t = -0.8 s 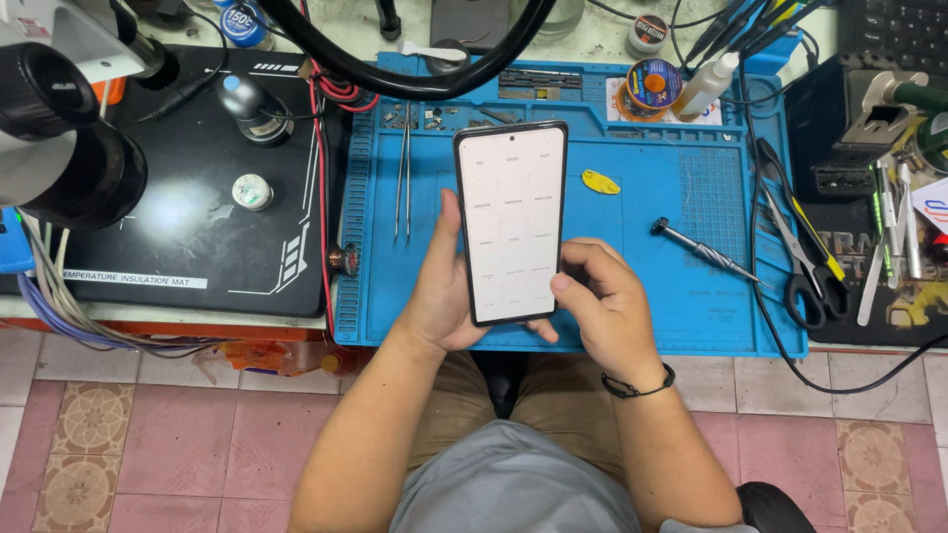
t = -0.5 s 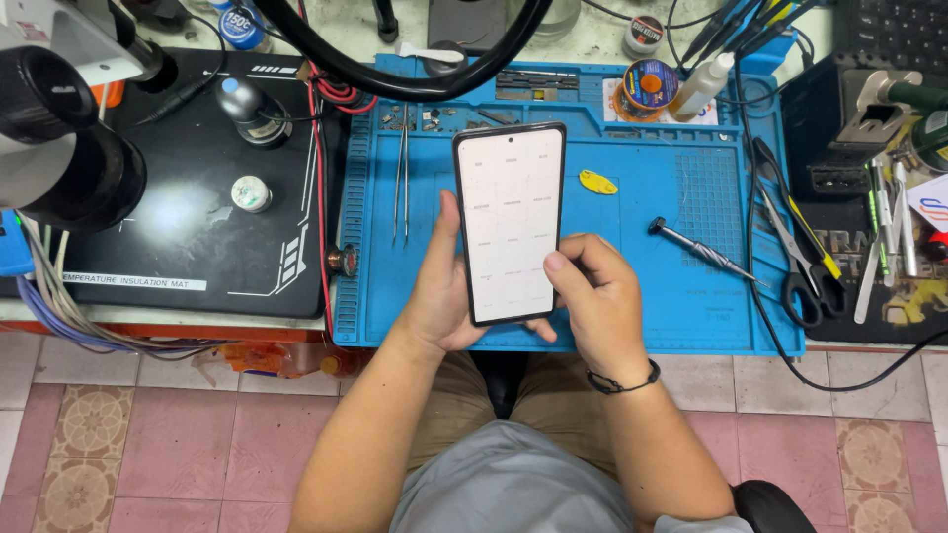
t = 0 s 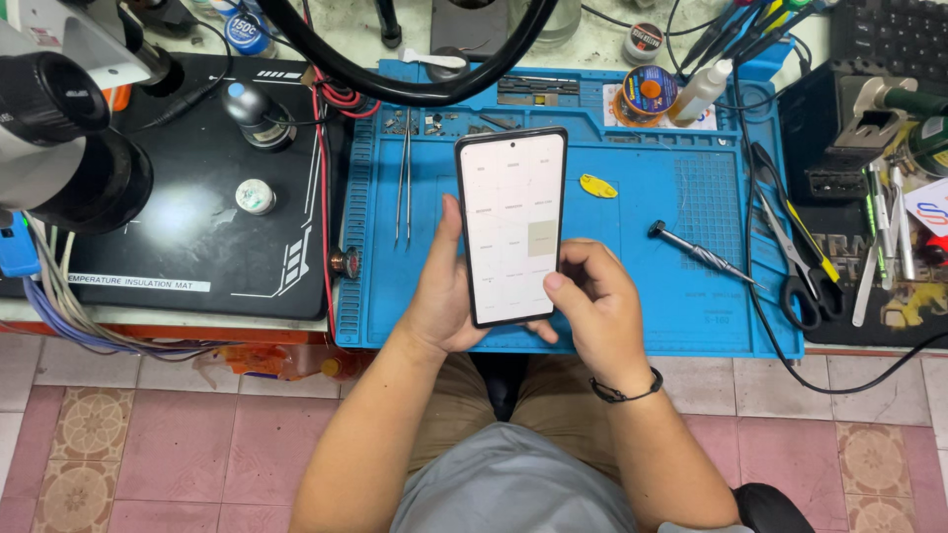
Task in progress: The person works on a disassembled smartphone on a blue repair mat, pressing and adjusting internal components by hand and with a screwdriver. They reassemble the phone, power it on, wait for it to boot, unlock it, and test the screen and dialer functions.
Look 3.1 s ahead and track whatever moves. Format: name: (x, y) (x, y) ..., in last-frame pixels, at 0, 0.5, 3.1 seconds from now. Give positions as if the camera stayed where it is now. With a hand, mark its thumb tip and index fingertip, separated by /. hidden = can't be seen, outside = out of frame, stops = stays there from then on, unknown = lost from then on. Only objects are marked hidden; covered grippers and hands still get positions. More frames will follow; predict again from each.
black smartphone with white screen: (512, 227) (492, 217) hidden
left hand: (439, 200)/(550, 211) (427, 230)/(524, 210) (202, 378)/(379, 179)
right hand: (552, 277)/(551, 260) (497, 340)/(556, 252) outside/(595, 485)

